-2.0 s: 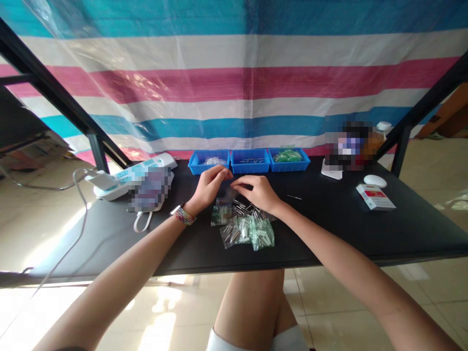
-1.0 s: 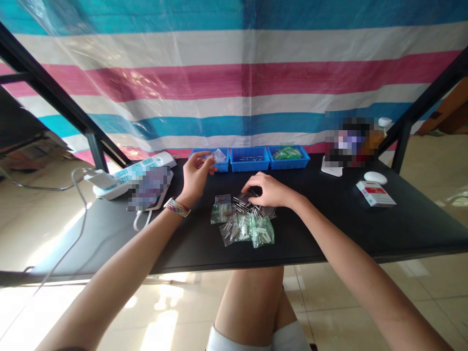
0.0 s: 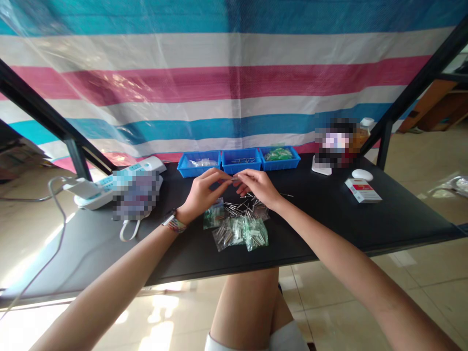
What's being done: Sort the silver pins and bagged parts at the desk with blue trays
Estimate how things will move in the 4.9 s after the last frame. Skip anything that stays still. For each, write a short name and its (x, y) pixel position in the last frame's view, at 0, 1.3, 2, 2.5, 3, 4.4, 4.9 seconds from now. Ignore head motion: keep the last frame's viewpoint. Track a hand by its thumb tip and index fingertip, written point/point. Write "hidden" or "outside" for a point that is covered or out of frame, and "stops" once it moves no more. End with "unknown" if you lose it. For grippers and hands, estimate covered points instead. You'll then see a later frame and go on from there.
small clear bag of parts: (235, 181) (208, 162) hidden hidden hidden hidden hidden
silver pin: hidden (247, 193) (239, 188) (235, 184) (232, 181) (254, 159) hidden
left hand: (232, 183)/(234, 182) (199, 159)/(193, 151) (208, 170)/(209, 165) (235, 188)/(234, 183) (229, 178)/(224, 185) (222, 174)/(222, 181) (223, 175)/(223, 183)
right hand: (236, 177)/(235, 180) (247, 189)/(247, 190) (245, 191)/(238, 185) (239, 186)/(237, 179) (236, 187)/(239, 183) (256, 162)/(252, 161) (246, 192)/(242, 196)

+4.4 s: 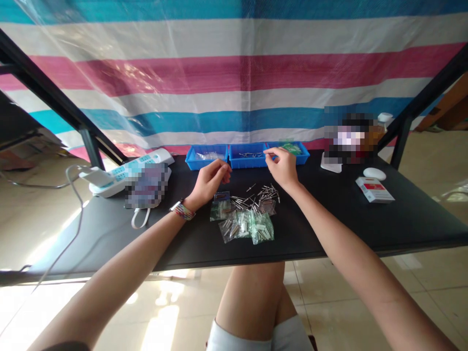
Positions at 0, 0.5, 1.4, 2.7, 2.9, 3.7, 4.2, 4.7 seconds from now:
silver pin: (251, 187) (249, 187) (241, 174) hidden hidden hidden hidden hidden
left hand: (230, 166)/(229, 174) (230, 168)/(231, 176) (237, 173)/(234, 183) (234, 171)/(232, 185) (235, 173)/(234, 185) (237, 173)/(233, 183) stops
right hand: (263, 156)/(260, 155) (253, 186)/(249, 190) (245, 176)/(248, 174) (249, 198)/(247, 197) (245, 184)/(242, 181) (244, 178)/(247, 176) (243, 174)/(247, 176) (242, 180)/(247, 177)

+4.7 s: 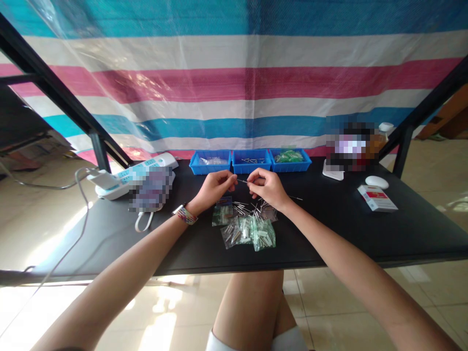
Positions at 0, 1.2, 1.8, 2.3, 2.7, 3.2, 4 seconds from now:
small clear bag of parts: (224, 201) (223, 199) (235, 178) (227, 163) (220, 161) hidden hidden
silver pin: hidden hidden hidden hidden (232, 203) (237, 194) (238, 174)
left hand: (239, 176)/(234, 186) (228, 169)/(227, 182) (227, 177)/(238, 166) (225, 166)/(226, 165) (211, 156)/(208, 150) (217, 166)/(220, 160) (236, 176)/(232, 182)
right hand: (245, 185)/(250, 182) (227, 200)/(228, 203) (238, 172)/(237, 172) (242, 180)/(244, 181) (239, 202)/(235, 202) (239, 195)/(238, 195) (242, 174)/(246, 173)

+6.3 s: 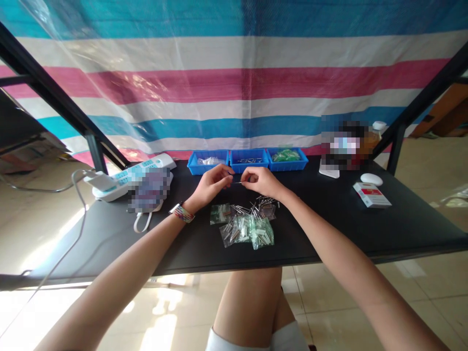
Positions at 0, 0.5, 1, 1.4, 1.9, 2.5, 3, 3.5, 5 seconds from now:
silver pin: (237, 182) (239, 175) (234, 177) (236, 175) (250, 161) hidden hidden hidden hidden
green bag of parts: (245, 226) (245, 226) (245, 226) (245, 226) (245, 226) (245, 227) (244, 190) (242, 176) (281, 154)
left hand: (235, 177)/(234, 176) (235, 176)/(231, 179) (231, 170)/(224, 181) (231, 170)/(225, 183) (226, 167)/(225, 177) (228, 170)/(228, 179) (234, 180)/(238, 170) (239, 180)/(234, 183) (236, 176)/(238, 182)
right hand: (243, 185)/(243, 184) (241, 173)/(243, 172) (238, 182)/(242, 179) (240, 178)/(245, 177) (253, 163)/(252, 162) (245, 226)/(251, 219) (240, 185)/(249, 182) (244, 170)/(244, 177) (281, 157)/(279, 154)

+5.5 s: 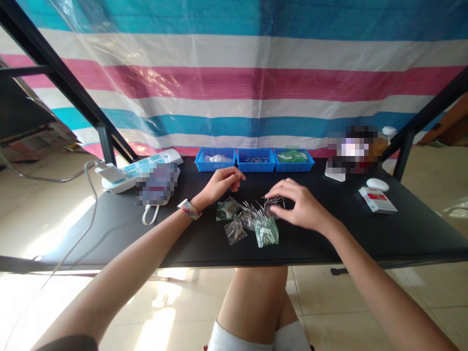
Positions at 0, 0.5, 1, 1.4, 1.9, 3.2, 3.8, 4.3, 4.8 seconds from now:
green bag of parts: (266, 231) (266, 231) (247, 177) (247, 173) (255, 164) (287, 155) hidden hidden hidden
small clear bag of parts: (274, 208) (274, 208) (274, 208) (274, 208) (274, 208) (272, 211) (278, 203) (248, 177) (228, 162)
left hand: (244, 176)/(243, 181) (244, 176)/(244, 182) (246, 183)/(251, 173) (244, 173)/(238, 182) (236, 166)/(234, 188) (238, 166)/(236, 187) (243, 174)/(243, 182) (248, 183)/(250, 168) (229, 160)/(228, 155)
right hand: (273, 206)/(266, 199) (275, 237)/(259, 235) (247, 168)/(246, 164) (256, 170)/(246, 164) (259, 168)/(251, 161) (280, 220)/(271, 216) (281, 195)/(280, 198) (247, 171)/(251, 175) (267, 206)/(266, 207)

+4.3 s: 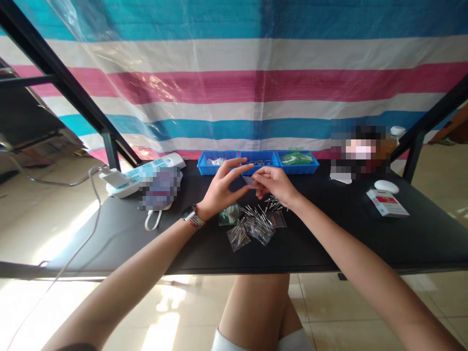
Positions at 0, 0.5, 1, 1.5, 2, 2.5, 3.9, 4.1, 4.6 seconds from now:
small clear bag of parts: (251, 181) (230, 166) hidden hidden hidden hidden hidden hidden hidden
small clear bag of parts: (278, 219) (278, 219) (289, 239) (291, 263) (253, 178) (257, 176) (222, 164) hidden hidden
small clear bag of parts: (255, 226) (255, 226) (255, 226) (255, 226) (255, 226) (255, 226) (256, 227) (256, 224) (256, 183)
left hand: (251, 186)/(253, 172) (232, 163)/(230, 159) (225, 163)/(223, 150) (236, 173)/(238, 165) (247, 185)/(254, 178) (251, 180)/(248, 180) (218, 156)/(222, 161) (221, 161)/(223, 157) (251, 188)/(259, 182)
right hand: (250, 175)/(254, 178) (271, 210)/(270, 211) (297, 257)/(288, 243) (293, 262)/(287, 260) (254, 176)/(254, 176) (258, 183)/(255, 162) (255, 238)/(249, 228) (254, 228)/(250, 229) (257, 182)/(256, 176)

